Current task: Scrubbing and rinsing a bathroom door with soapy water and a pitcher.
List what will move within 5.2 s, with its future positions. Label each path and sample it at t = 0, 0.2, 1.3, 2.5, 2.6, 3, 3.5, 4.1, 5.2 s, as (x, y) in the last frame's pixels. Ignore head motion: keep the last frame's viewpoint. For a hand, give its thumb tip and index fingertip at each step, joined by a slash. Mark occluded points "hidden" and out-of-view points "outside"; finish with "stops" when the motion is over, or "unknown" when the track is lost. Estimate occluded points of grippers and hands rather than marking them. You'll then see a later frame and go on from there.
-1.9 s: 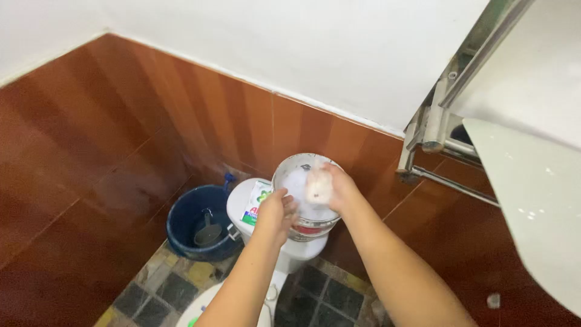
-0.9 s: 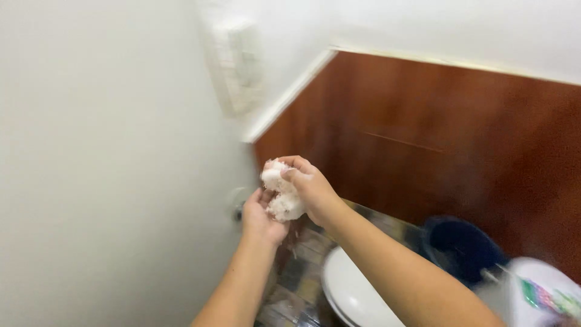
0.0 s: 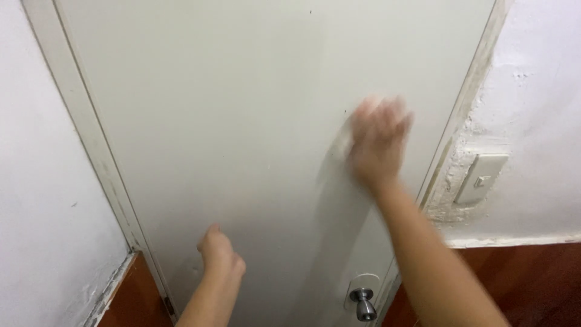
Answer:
soapy white and orange sponge: (361, 127) (336, 81) outside outside outside (336, 77) (197, 37) outside hidden
left hand: (218, 228)/(216, 236) (222, 203)/(197, 211) (213, 135)/(163, 117) (177, 68)/(124, 20) (177, 72)/(125, 22) (169, 78)/(129, 28) (163, 96)/(125, 52) (148, 128)/(100, 94) (36, 72)/outside
right hand: (351, 138)/(355, 113) (319, 94)/(333, 54) outside (426, 5)/outside outside (311, 110)/(330, 64) (209, 69)/(183, 10) outside outside

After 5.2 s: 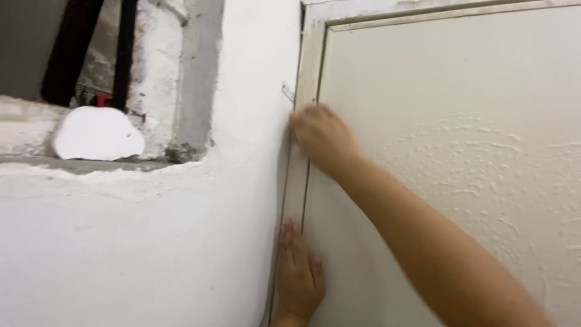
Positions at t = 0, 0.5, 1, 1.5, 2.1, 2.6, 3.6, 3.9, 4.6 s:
soapy white and orange sponge: hidden hidden hidden hidden (346, 161) (428, 79) outside outside outside
left hand: (315, 251)/(293, 223) (313, 244)/(292, 215) (323, 246)/(307, 214) (322, 241)/(305, 211) (337, 243)/(315, 212) (368, 189)/(346, 157) (458, 276)/(438, 234) (469, 311)/(441, 267) outside
right hand: (303, 133)/(303, 127) (307, 141)/(302, 138) (304, 148)/(302, 131) (305, 164)/(296, 154) (342, 179)/(341, 141) (420, 104)/(423, 65) outside outside outside

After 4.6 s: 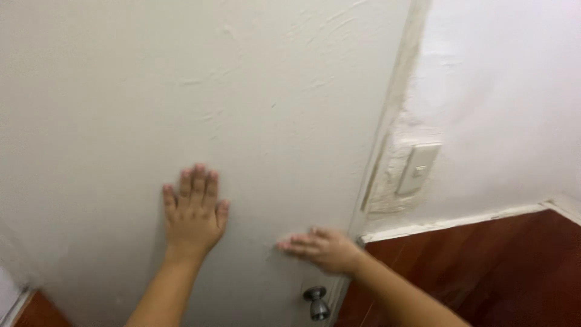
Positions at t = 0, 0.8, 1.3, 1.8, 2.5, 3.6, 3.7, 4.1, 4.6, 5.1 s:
soapy white and orange sponge: (300, 243) (201, 117) (149, 281) (108, 323) (129, 319) outside outside (172, 277) (155, 309) outside
left hand: (225, 200)/(211, 171) (135, 277)/(108, 251) (65, 296)/(24, 275) outside outside outside outside outside outside outside
right hand: (305, 254)/(281, 248) (195, 137)/(201, 97) (165, 291)/(132, 288) outside outside outside outside (176, 286)/(162, 274) (164, 315)/(143, 313) outside

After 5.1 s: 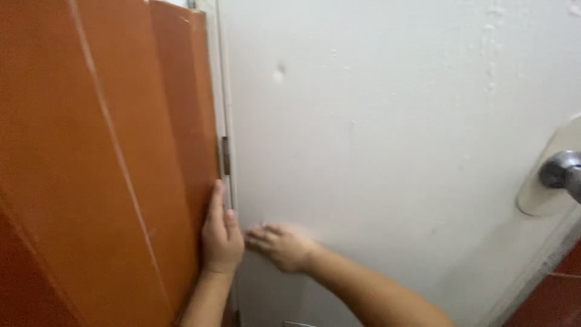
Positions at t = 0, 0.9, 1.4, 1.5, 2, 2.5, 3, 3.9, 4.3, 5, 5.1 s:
soapy white and orange sponge: (263, 234) (311, 102) (367, 202) (470, 110) (414, 219) (445, 224) (496, 166) (542, 128) (438, 201) (419, 249) (414, 224)
left hand: (226, 209)/(217, 183) (258, 216)/(244, 191) (342, 204)/(327, 170) (361, 209)/(346, 175) (391, 210)/(384, 176) (398, 212)/(402, 181) (408, 185)/(410, 151) (410, 189)/(414, 156) (398, 190)/(396, 156) (326, 226)/(320, 197) (322, 230)/(316, 201)
right hand: (262, 256)/(245, 237) (305, 134)/(301, 101) (371, 226)/(357, 205) (453, 134)/(469, 97) (414, 239)/(403, 217) (426, 234)/(458, 215) (462, 168)/(520, 152) (518, 113)/outside (415, 201)/(456, 191) (404, 245)/(436, 235) (395, 222)/(431, 214)

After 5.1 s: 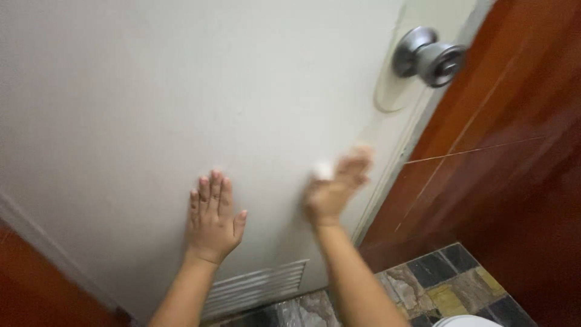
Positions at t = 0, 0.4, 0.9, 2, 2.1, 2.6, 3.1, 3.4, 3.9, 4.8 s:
soapy white and orange sponge: (340, 168) (310, 205) (312, 242) (155, 319) (193, 303) (163, 318) (301, 262) (333, 213) (332, 236) (325, 266)
left hand: (242, 209)/(223, 179) (202, 254)/(181, 227) (185, 277)/(160, 256) outside/(100, 326) outside outside (189, 313)/(146, 306) (259, 275)/(262, 255) (273, 267)/(280, 247) (279, 264)/(289, 243)
right hand: (320, 172)/(354, 152) (300, 215)/(306, 197) (331, 249)/(300, 241) outside (221, 311)/(186, 318) (214, 321)/outside (307, 281)/(284, 271) (313, 217)/(351, 199) (345, 235)/(354, 238) (320, 258)/(309, 252)

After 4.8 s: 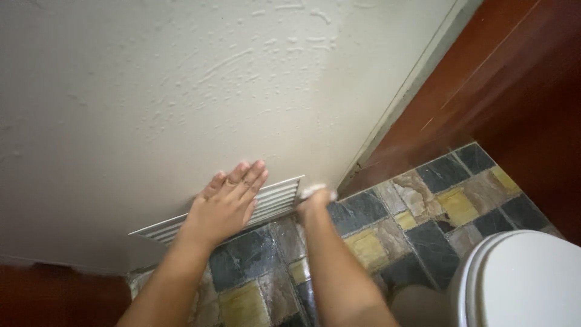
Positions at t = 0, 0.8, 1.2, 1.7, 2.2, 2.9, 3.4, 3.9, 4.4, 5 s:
soapy white and orange sponge: (316, 193) outside (241, 40) hidden hidden hidden hidden hidden hidden hidden
left hand: (252, 197)/(264, 169) (230, 165)/(218, 110) unknown
right hand: (310, 183)/(297, 177) outside (268, 63)/(215, 36) unknown

